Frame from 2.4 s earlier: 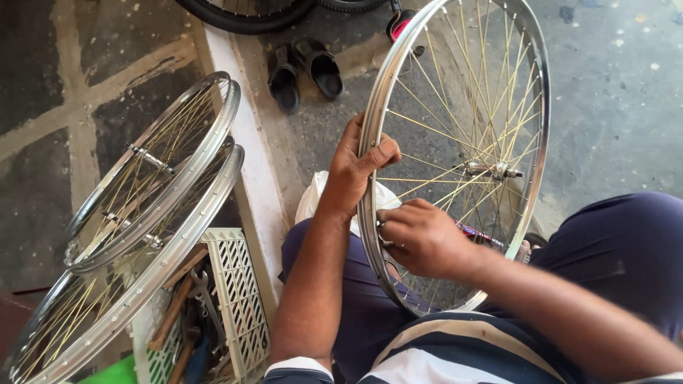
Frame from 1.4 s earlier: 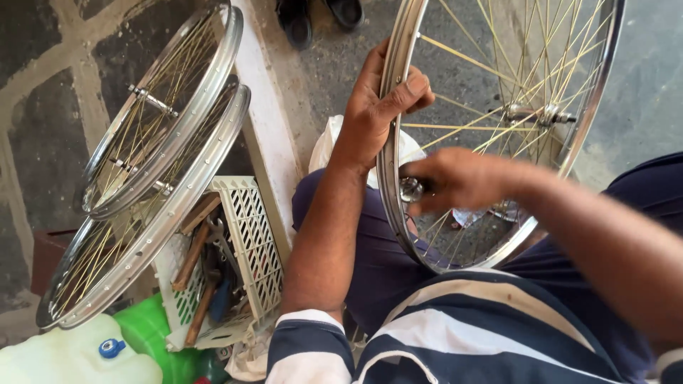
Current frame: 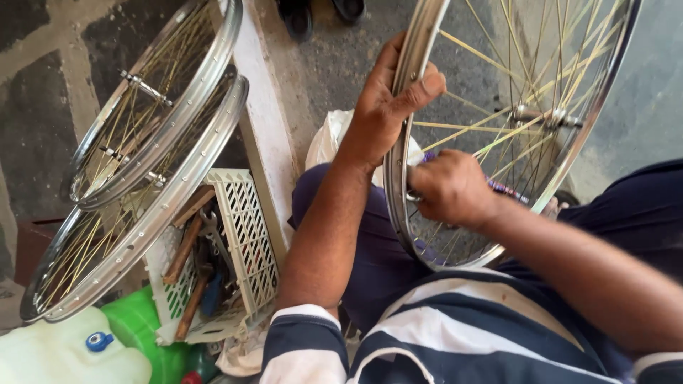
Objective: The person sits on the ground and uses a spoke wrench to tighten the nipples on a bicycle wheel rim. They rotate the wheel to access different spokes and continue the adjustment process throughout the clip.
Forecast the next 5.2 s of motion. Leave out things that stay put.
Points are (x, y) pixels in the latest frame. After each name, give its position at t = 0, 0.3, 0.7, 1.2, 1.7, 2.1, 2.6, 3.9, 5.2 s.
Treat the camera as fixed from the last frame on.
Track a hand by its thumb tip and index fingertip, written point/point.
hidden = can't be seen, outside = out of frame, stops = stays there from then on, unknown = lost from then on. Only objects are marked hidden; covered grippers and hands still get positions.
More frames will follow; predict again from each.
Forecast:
silver spoked bicycle wheel: (519, 105) (522, 109) (518, 122) (521, 114) (522, 108) (516, 110) (519, 111) (514, 113) (512, 111)
left hand: (434, 86)/(422, 32) (433, 82)/(422, 26) (433, 73)/(426, 1) (417, 59)/(413, 5) (408, 56)/(406, 23) (412, 67)/(402, 27) (415, 69)/(405, 27) (413, 70)/(406, 30) (414, 71)/(404, 33)
right hand: (417, 194)/(425, 185) (409, 204)/(419, 186) (426, 200)/(412, 189) (431, 204)/(425, 185) (415, 201)/(413, 185) (415, 197)/(408, 187) (404, 199)/(408, 185) (406, 204)/(411, 187) (405, 199)/(406, 182)

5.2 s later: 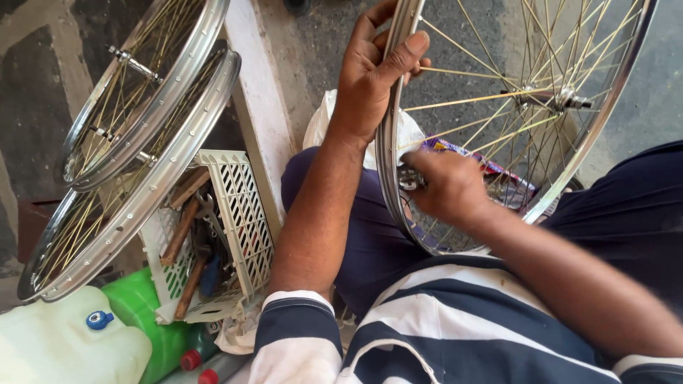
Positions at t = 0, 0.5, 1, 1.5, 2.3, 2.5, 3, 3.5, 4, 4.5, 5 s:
small round metal spoke wrench: (409, 176) (405, 179) (411, 180) (418, 177) (419, 206) (416, 206) (421, 210) (415, 210) (449, 182) (411, 162) (411, 170)
left hand: (418, 48)/(408, 6) (423, 51)/(414, 9) (427, 46)/(415, 5) (425, 45)/(415, 2) (420, 16)/outside (421, 23)/(442, 9) (415, 34)/(418, 65) (426, 45)/(431, 51) (432, 38)/outside (430, 44)/outside (425, 50)/outside
right hand: (407, 186)/(408, 169) (409, 189)/(414, 180) (410, 193)/(413, 176) (418, 197)/(414, 176) (431, 218)/(426, 210) (438, 215)/(424, 204) (439, 213)/(429, 205) (433, 206)/(427, 202) (449, 185)/(445, 173) (414, 178)/(407, 161) (419, 193)/(419, 171)

